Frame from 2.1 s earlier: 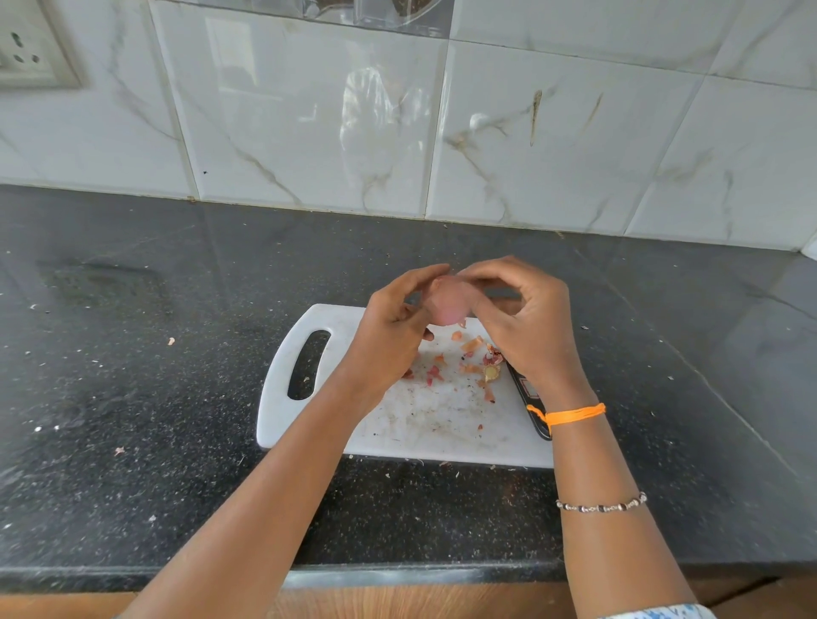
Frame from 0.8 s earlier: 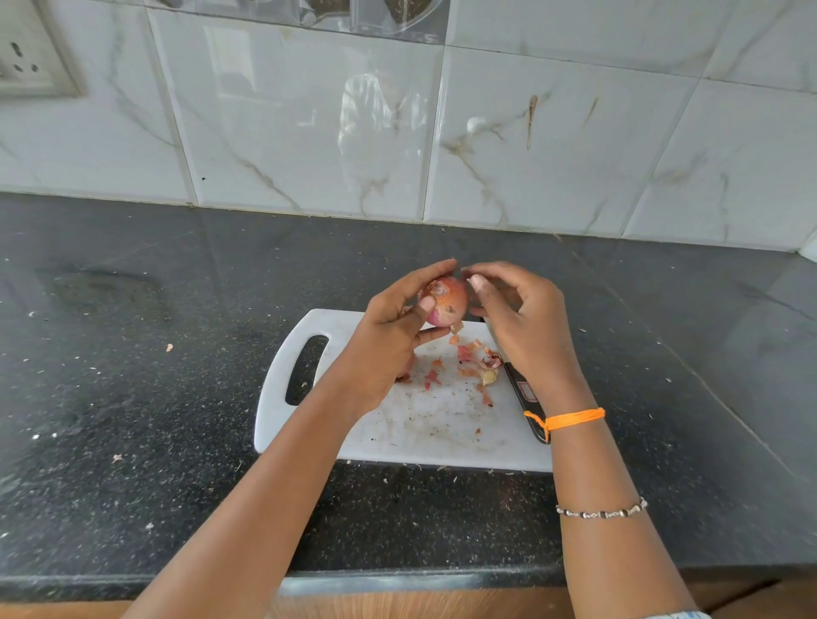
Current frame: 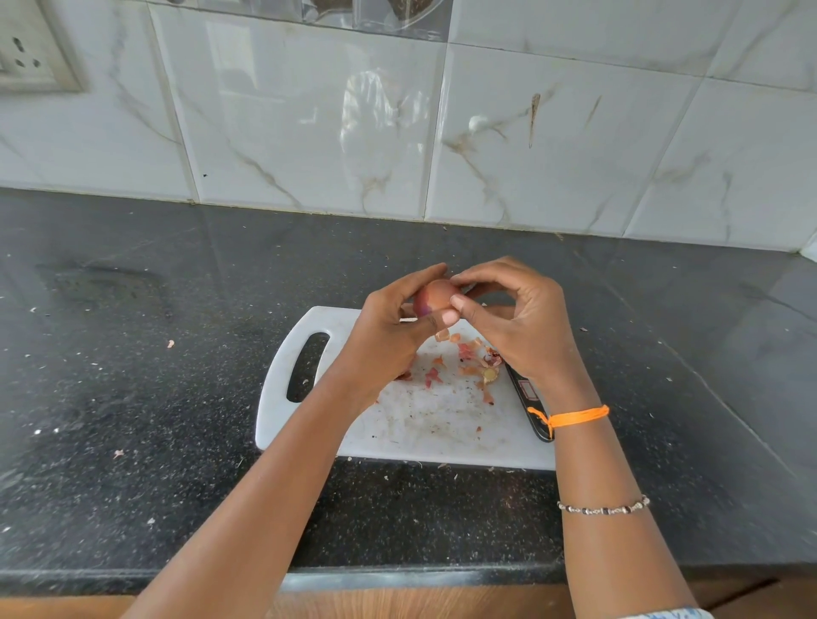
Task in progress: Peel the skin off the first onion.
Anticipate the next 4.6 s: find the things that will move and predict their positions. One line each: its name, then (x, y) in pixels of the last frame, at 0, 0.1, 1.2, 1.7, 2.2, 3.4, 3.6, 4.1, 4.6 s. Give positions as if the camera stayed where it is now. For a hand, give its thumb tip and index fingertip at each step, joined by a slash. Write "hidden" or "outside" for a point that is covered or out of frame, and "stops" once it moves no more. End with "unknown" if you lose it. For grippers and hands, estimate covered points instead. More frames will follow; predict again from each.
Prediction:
left hand: (458, 314)/(448, 265) (459, 316)/(448, 264) (438, 305)/(439, 258) (451, 320)/(446, 267) (454, 317)/(441, 264) (454, 296)/(445, 264) (452, 301)/(442, 262) (450, 316)/(436, 262) (455, 312)/(439, 268)
right hand: (451, 297)/(450, 281) (454, 297)/(450, 282) (491, 288)/(470, 279) (452, 295)/(445, 287) (468, 289)/(463, 294) (450, 317)/(457, 280) (455, 314)/(460, 285) (471, 310)/(462, 305) (455, 291)/(457, 285)

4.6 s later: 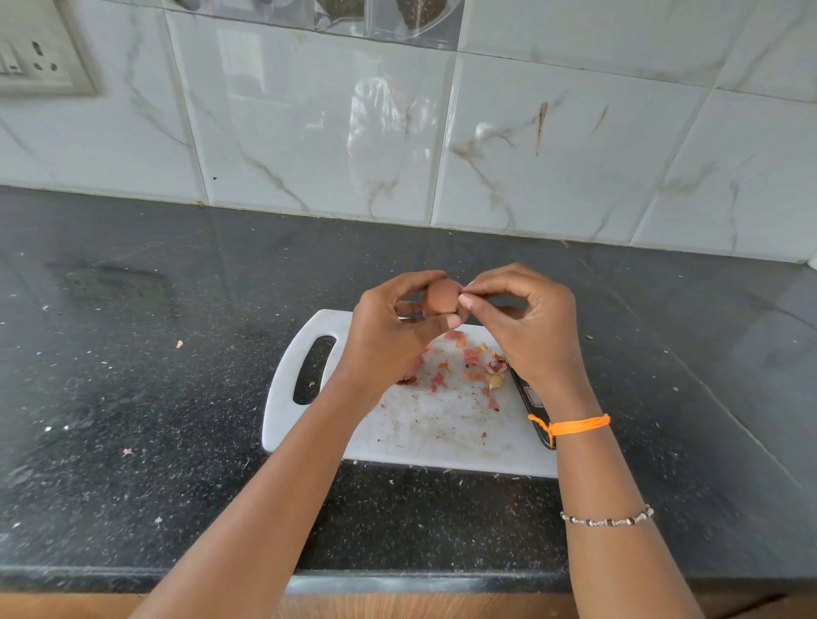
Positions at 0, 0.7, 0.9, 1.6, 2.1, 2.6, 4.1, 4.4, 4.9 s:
small red onion: (443, 297) (449, 301) (447, 305) (449, 296) (458, 308) (466, 302) (469, 314) (467, 318) (472, 305)
left hand: (462, 318)/(447, 273) (458, 329)/(456, 275) (456, 334)/(459, 278) (444, 307)/(450, 266) (437, 293)/(446, 286) (429, 295)/(444, 277) (455, 320)/(455, 302) (449, 322)/(452, 311) (463, 313)/(459, 302)
right hand: (463, 297)/(464, 291) (492, 290)/(478, 285) (455, 293)/(453, 278) (461, 320)/(461, 287) (456, 342)/(443, 281) (452, 334)/(459, 281) (451, 348)/(456, 293) (449, 350)/(453, 299) (450, 335)/(461, 285)

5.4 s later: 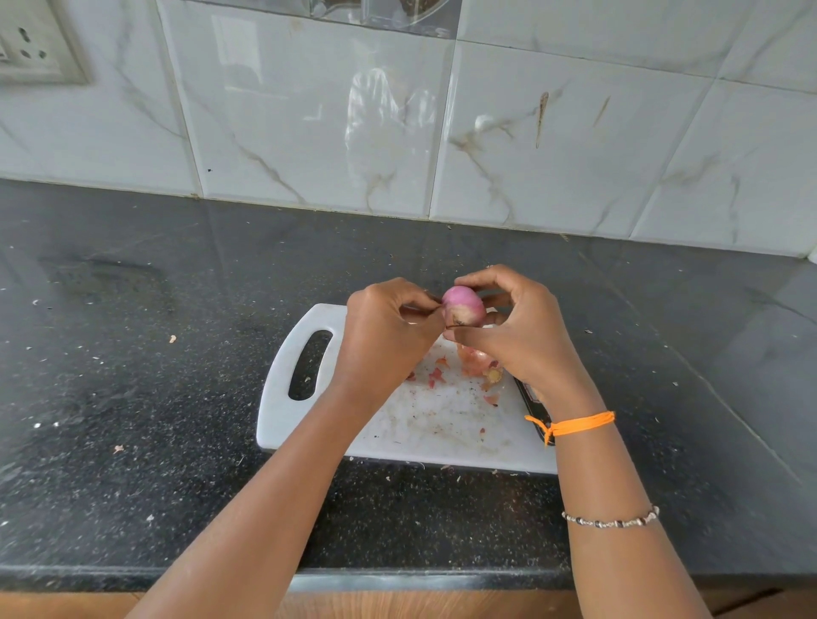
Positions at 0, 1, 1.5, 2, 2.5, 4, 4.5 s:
small red onion: (463, 306) (460, 308) (461, 300) (468, 282) (471, 289) (461, 306) (461, 283)
left hand: (438, 313)/(444, 310) (444, 314)/(442, 311) (425, 296)/(424, 301) (420, 280)/(434, 277) (436, 296)/(435, 299) (457, 298)/(440, 301) (430, 294)/(430, 297)
right hand: (441, 333)/(453, 287) (441, 326)/(451, 288) (445, 331)/(449, 269) (456, 312)/(461, 254) (443, 321)/(470, 266) (431, 331)/(447, 283) (454, 313)/(460, 253)

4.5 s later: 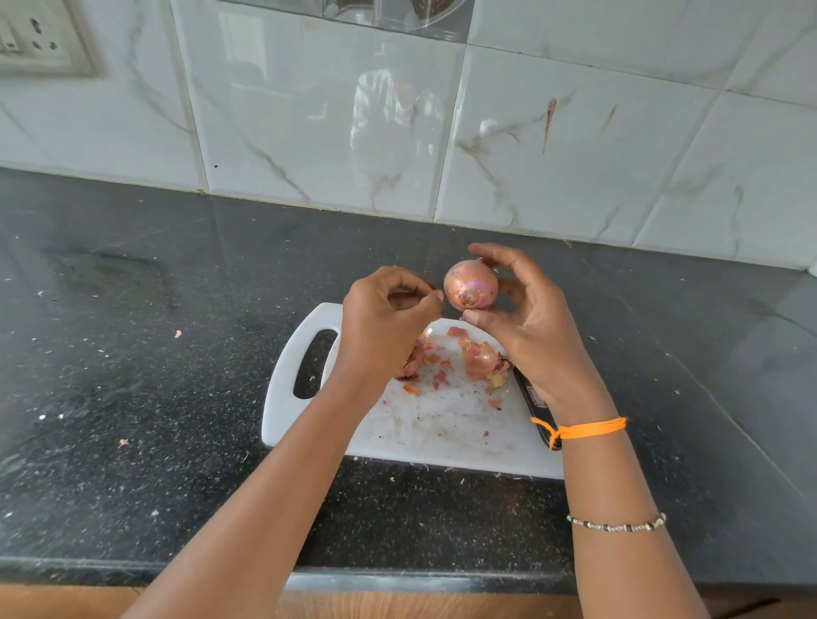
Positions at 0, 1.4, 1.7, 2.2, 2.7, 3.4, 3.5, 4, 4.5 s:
small red onion: (470, 286) (456, 294) (461, 299) (462, 300) (452, 288) (462, 305) (461, 304) (456, 297) (463, 296)
left hand: (438, 295)/(438, 299) (469, 309)/(456, 274) (469, 310)/(454, 283) (467, 312)/(450, 292) (472, 315)/(455, 263) (476, 334)/(473, 279) (473, 329)/(468, 276) (468, 318)/(463, 270) (464, 311)/(469, 267)
right hand: (462, 315)/(469, 256) (479, 284)/(475, 290) (473, 295)/(470, 289) (479, 310)/(469, 286) (473, 284)/(468, 277) (477, 311)/(484, 301) (481, 301)/(481, 296) (476, 290)/(476, 284) (476, 304)/(483, 303)

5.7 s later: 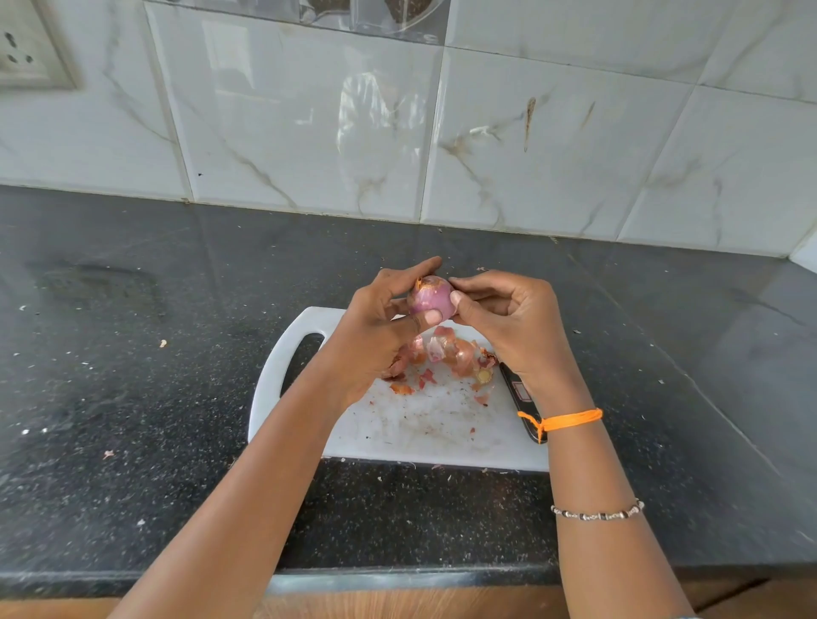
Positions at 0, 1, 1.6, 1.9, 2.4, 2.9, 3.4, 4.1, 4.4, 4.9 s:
left hand: (442, 315)/(442, 257) (444, 322)/(449, 263) (448, 318)/(438, 264) (447, 315)/(444, 266) (440, 313)/(447, 265) (447, 305)/(446, 272) (447, 313)/(439, 269) (447, 321)/(436, 272) (452, 318)/(437, 271) (451, 316)/(429, 272)
right hand: (450, 297)/(447, 281) (453, 297)/(453, 291) (449, 289)/(451, 289) (464, 286)/(468, 293) (474, 286)/(453, 294) (458, 306)/(453, 279) (472, 283)/(454, 278) (453, 299)/(449, 289) (472, 288)/(458, 285) (454, 294)/(452, 295)

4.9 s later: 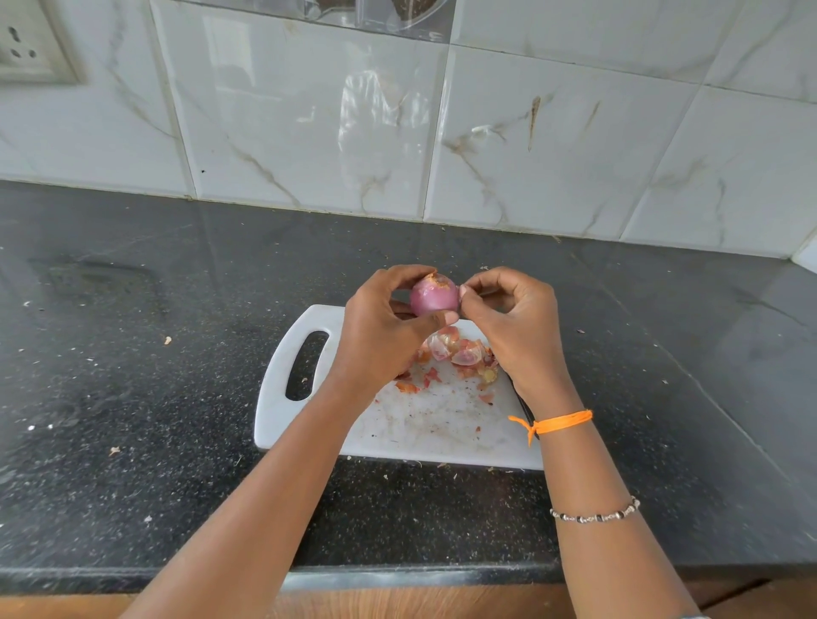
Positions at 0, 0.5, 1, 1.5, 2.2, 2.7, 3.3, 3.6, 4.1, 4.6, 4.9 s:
small red onion: (434, 296) (436, 274) (433, 292) (433, 299) (429, 283) (434, 288) (436, 283) (437, 283) (436, 284) (427, 283) (430, 291)
left hand: (458, 315)/(436, 270) (447, 298)/(441, 250) (435, 314)/(443, 259) (431, 319)/(451, 267) (441, 288)/(428, 258) (444, 289)/(434, 269) (441, 286)/(439, 267) (445, 286)/(443, 271) (446, 294)/(447, 268) (446, 296)/(433, 258) (451, 314)/(439, 263)
right hand: (461, 292)/(458, 293) (477, 318)/(468, 323) (455, 286)/(456, 280) (453, 301)/(456, 299) (452, 282)/(455, 271) (458, 288)/(461, 290) (475, 284)/(462, 303) (461, 280)/(454, 305) (465, 302)/(482, 305) (459, 290)/(463, 285) (462, 285)/(455, 275)

